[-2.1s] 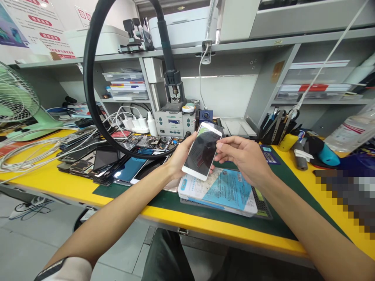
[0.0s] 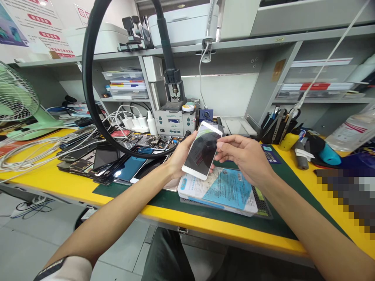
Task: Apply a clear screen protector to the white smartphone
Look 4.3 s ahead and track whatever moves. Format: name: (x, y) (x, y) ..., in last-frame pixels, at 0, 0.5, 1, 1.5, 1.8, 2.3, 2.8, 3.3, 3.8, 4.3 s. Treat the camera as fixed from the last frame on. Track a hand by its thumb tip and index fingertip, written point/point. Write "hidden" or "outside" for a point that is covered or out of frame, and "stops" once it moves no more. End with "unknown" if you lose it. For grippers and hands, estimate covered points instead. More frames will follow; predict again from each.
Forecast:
white smartphone: (202, 151) (202, 151) (202, 151) (202, 151) (202, 152) (201, 152) (198, 146) (203, 158) stops
clear screen protector: (203, 150) (203, 150) (203, 150) (203, 150) (204, 147) (206, 140) (250, 124) (249, 127) (256, 115) (246, 127)
left hand: (197, 132)/(219, 148) (197, 133)/(218, 147) (197, 133)/(218, 146) (197, 133)/(219, 144) (197, 133)/(219, 147) (196, 133)/(218, 144) (190, 129)/(212, 141) (201, 137)/(218, 157) stops
right hand: (215, 143)/(216, 143) (214, 143)/(216, 143) (214, 143)/(216, 143) (215, 144)/(217, 143) (214, 146)/(216, 143) (217, 144)/(216, 141) (255, 125)/(258, 123) (256, 134)/(255, 125) (260, 131)/(263, 118) (254, 136)/(255, 125)

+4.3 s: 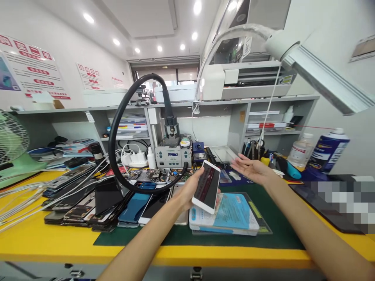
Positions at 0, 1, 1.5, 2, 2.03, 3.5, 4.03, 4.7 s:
clear screen protector: (232, 155) (233, 156) (228, 154) (225, 155) stops
right hand: (239, 162)/(238, 153) (240, 157)/(239, 153) (239, 147)/(237, 149) unknown

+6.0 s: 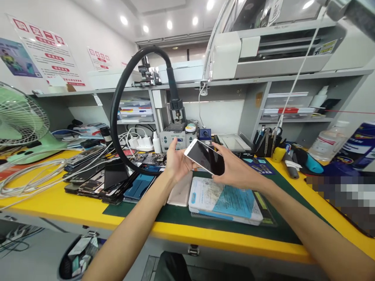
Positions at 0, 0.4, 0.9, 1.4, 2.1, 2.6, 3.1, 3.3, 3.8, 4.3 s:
white smartphone: (205, 158) (218, 184) (220, 189) (220, 190) (216, 192) (217, 187) (221, 188) stops
left hand: (178, 139)/(202, 145) (187, 141)/(200, 152) (198, 145)/(203, 155) (200, 148)/(204, 156) (203, 150)/(203, 157) (203, 151)/(204, 157) (206, 153)/(205, 158) (207, 154)/(206, 159) (210, 156)/(208, 160) (212, 157)/(210, 163)
right hand: (214, 177)/(211, 142) (236, 202)/(215, 168) (239, 204)/(219, 176) (238, 203)/(220, 177) (231, 221)/(210, 176) (234, 211)/(210, 172) (229, 187)/(220, 157) (255, 140)/(255, 139) (250, 148)/(253, 146) (254, 148)/(258, 147)

